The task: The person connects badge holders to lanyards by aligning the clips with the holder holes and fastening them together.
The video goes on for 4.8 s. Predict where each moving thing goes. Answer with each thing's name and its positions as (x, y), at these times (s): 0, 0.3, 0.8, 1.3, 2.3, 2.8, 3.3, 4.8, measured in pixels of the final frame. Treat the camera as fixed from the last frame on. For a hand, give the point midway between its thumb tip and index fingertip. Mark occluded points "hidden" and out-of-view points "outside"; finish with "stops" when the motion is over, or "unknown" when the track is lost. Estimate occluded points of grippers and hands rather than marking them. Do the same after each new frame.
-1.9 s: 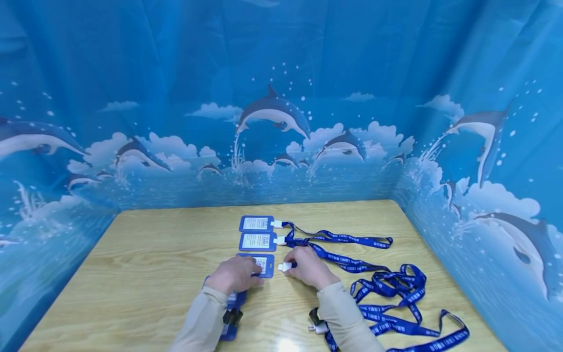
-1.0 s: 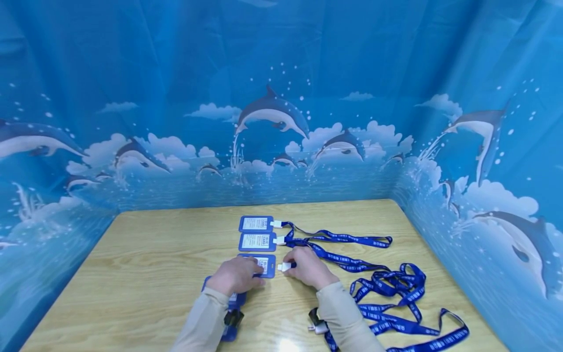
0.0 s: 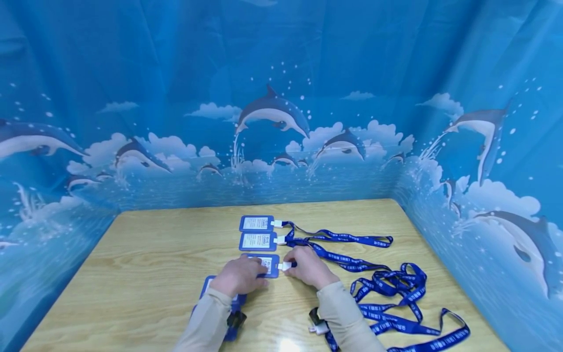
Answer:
blue lanyard with white clip: (375, 286) (374, 285) (374, 285) (374, 285) (373, 285) (332, 285) (358, 267) (358, 267)
blue lanyard with white clip: (401, 324) (401, 324) (401, 324) (401, 324) (401, 324) (401, 324) (405, 301) (390, 287)
left hand: (268, 278) (270, 278) (271, 279) (272, 279) (273, 278) (273, 274) (270, 268) (246, 289)
right hand: (283, 269) (283, 268) (283, 269) (283, 269) (283, 266) (315, 263) (333, 300) (314, 280)

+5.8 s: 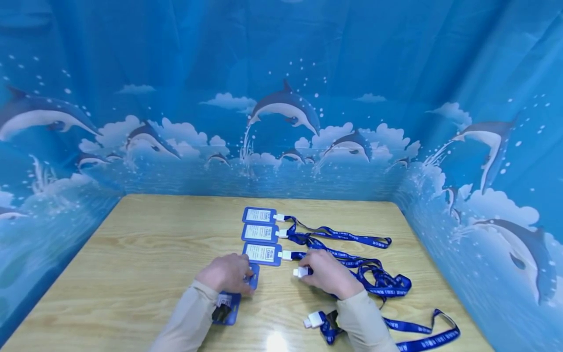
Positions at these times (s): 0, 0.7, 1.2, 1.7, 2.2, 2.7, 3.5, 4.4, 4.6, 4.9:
blue badge holder: (249, 276) (250, 276) (255, 278) (257, 279) (260, 277) (261, 275) (263, 274) stops
left hand: (251, 286) (252, 286) (256, 289) (259, 288) (259, 291) (259, 290) (260, 290) (263, 292) stops

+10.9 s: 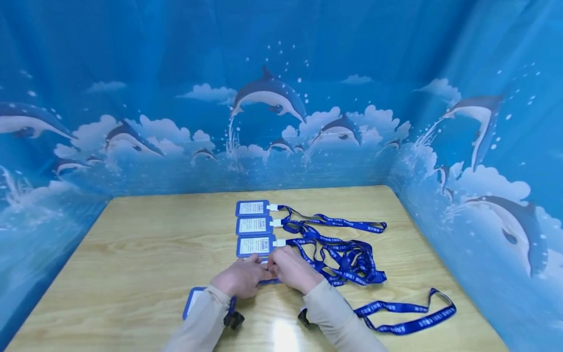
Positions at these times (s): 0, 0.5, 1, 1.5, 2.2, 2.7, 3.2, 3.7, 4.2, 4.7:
blue badge holder: (194, 299) (194, 299) (194, 299) (194, 299) (194, 299) (194, 299) (213, 305) (212, 306) (212, 306) (218, 306)
left hand: (268, 282) (270, 280) (267, 277) (271, 273) (269, 266) (259, 276) (222, 297) (221, 298) (222, 302) (229, 302)
right hand: (269, 269) (279, 261) (288, 254) (307, 295) (305, 309) (303, 294) (301, 293) (300, 294) stops

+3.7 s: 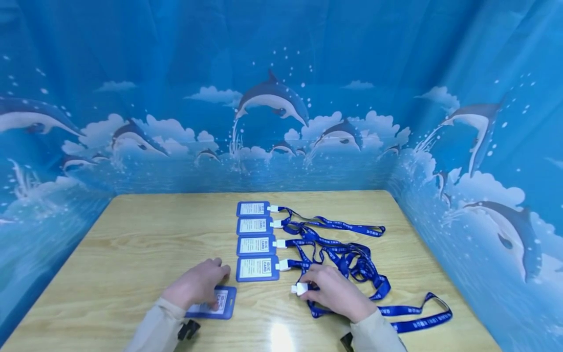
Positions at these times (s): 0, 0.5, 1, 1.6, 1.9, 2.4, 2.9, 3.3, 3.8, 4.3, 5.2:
blue badge holder: (212, 303) (212, 303) (217, 303) (226, 302) (227, 302) (234, 302) (238, 303) (243, 302) stops
left hand: (221, 296) (222, 299) (228, 300) (236, 300) (238, 299) (245, 301) (242, 306) (248, 304) stops
right hand: (298, 293) (297, 294) (295, 295) (295, 296) (294, 296) (293, 295) (291, 296) (290, 297) (288, 296) (285, 296) (283, 299)

